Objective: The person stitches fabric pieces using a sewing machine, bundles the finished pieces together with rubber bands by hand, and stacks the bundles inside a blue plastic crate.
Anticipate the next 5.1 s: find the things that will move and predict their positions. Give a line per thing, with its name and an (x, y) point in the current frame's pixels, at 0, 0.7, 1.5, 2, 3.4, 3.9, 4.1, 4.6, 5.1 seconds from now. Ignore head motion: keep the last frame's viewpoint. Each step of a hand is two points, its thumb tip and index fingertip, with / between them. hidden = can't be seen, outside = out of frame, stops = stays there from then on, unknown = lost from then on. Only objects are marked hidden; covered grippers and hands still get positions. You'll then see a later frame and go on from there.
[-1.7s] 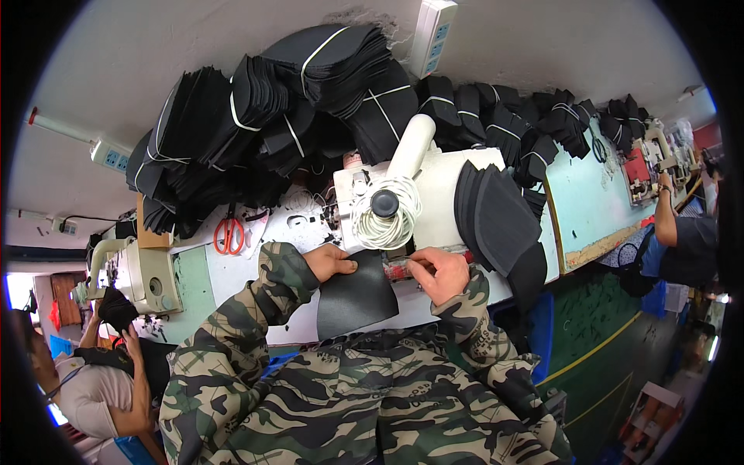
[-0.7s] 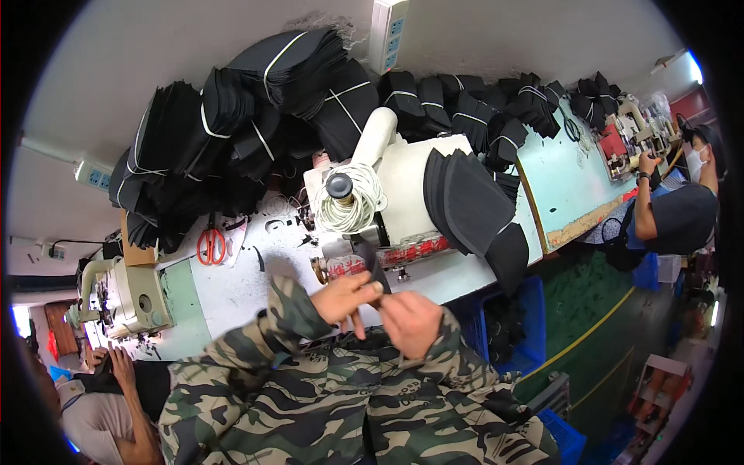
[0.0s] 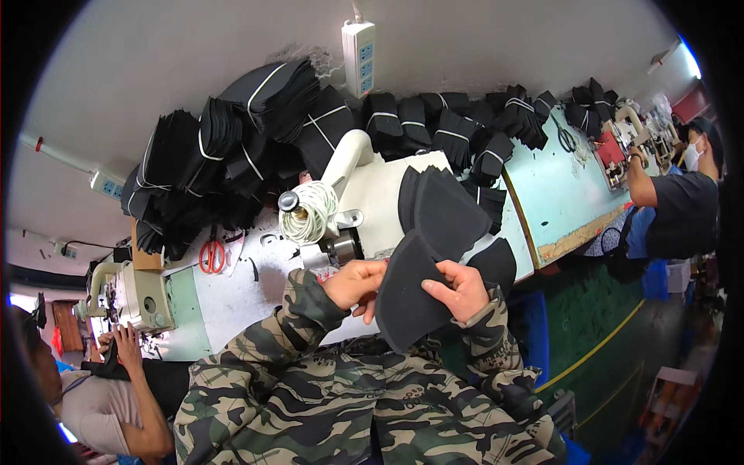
stack of black fabric pieces: (444, 210) (469, 202) (550, 229) (470, 283) (432, 204) hidden hidden hidden (356, 383)
left hand: (385, 271)/(399, 282) (452, 221)/(426, 196) (534, 239)/(538, 210) (479, 277)/(464, 256) (415, 192)/(401, 167) (290, 228)/(293, 219) (290, 237)/(289, 235) (322, 344)/(320, 333) (332, 402)/(331, 389)
right hand: (426, 283)/(424, 275) (477, 206)/(478, 192) (534, 245)/(540, 221) (476, 283)/(480, 283) (446, 237)/(447, 159) unknown

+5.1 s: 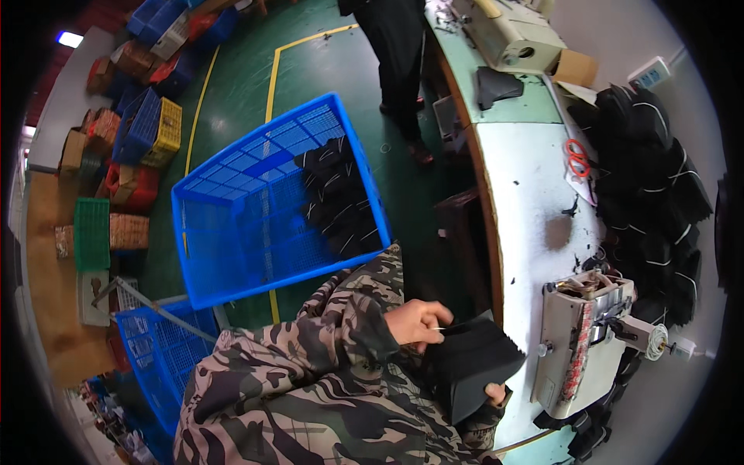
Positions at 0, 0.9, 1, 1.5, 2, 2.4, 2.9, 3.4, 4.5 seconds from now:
stack of black fabric pieces: (472, 365) (373, 324) (356, 317) (319, 257) (333, 233) (334, 238) (333, 237) (333, 231) hidden
white rubber band: (439, 329) (351, 319) (355, 319) (325, 256) (336, 230) (338, 236) (335, 239) (333, 232) hidden
left hand: (438, 339)/(445, 327) (320, 322)/(337, 308) (324, 309)/(327, 289) (309, 252)/(317, 249) (330, 233)/(333, 235) (330, 235)/(328, 235) (340, 242)/(336, 240) (321, 240)/(321, 255) (385, 332)/(385, 329)
right hand: (489, 388)/(487, 350) (374, 326)/(382, 314) (360, 317)/(370, 308) (363, 256)/(385, 242) (397, 245)/(409, 240) (400, 250)/(412, 244) (399, 249)/(409, 243) (394, 243)/(402, 237) (321, 348)/(320, 348)

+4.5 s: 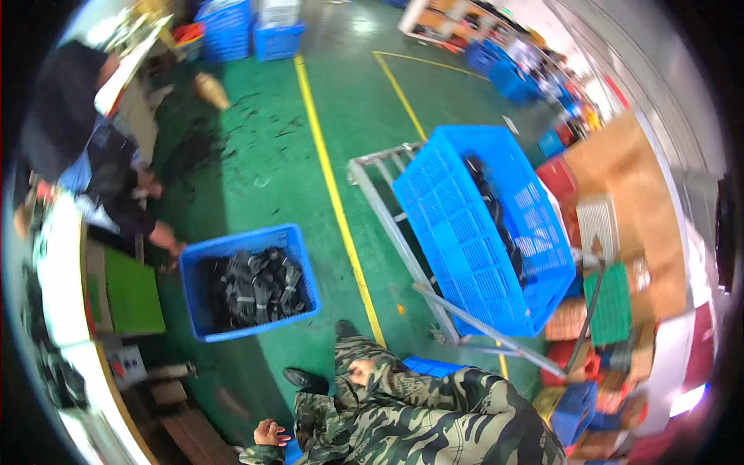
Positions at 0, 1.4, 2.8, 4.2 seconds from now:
banded black fabric bundle: hidden (458, 178) (466, 182) (392, 310)
left hand: (274, 424)/(273, 421) (450, 205)/(449, 194) (449, 203)/(441, 184) (379, 339)/(354, 335)
right hand: (351, 380)/(352, 369) (447, 247)/(451, 255) (462, 242)/(462, 241) (335, 301)/(314, 297)

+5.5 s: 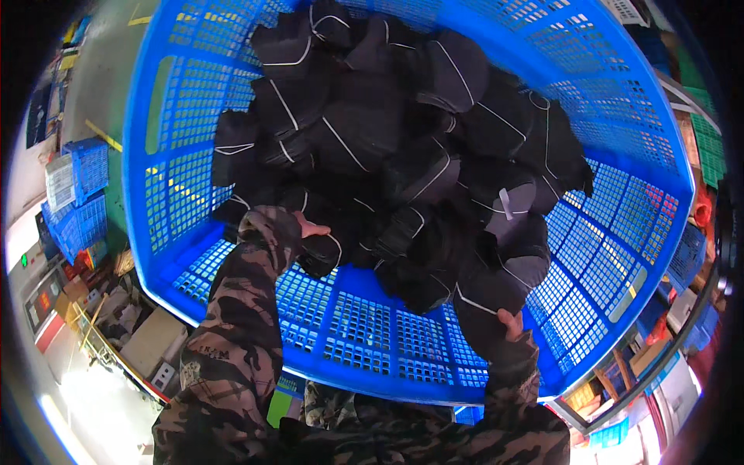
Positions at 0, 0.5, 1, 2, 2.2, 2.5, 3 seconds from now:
banded black fabric bundle: (486, 307) (479, 302) (396, 296) (400, 391) (414, 376) (425, 360) (403, 412)
banded black fabric bundle: (320, 249) (335, 266) (340, 279) (414, 352) (439, 340) (449, 328) (433, 365)
banded black fabric bundle: (284, 49) (284, 49) (284, 49) (284, 49) (284, 49) (264, 40) (386, 329)
left hand: (322, 225)/(300, 220) (343, 242)/(341, 254) (348, 270)/(336, 247) (345, 424)/(375, 357) (313, 143)/(283, 104) (289, 52)/(244, 35) (372, 368)/(376, 294)
right hand: (501, 314)/(500, 289) (499, 305)/(499, 284) (417, 305)/(397, 272) (452, 349)/(406, 335) (458, 340)/(417, 327) (460, 337)/(423, 328) (465, 373)/(452, 349)

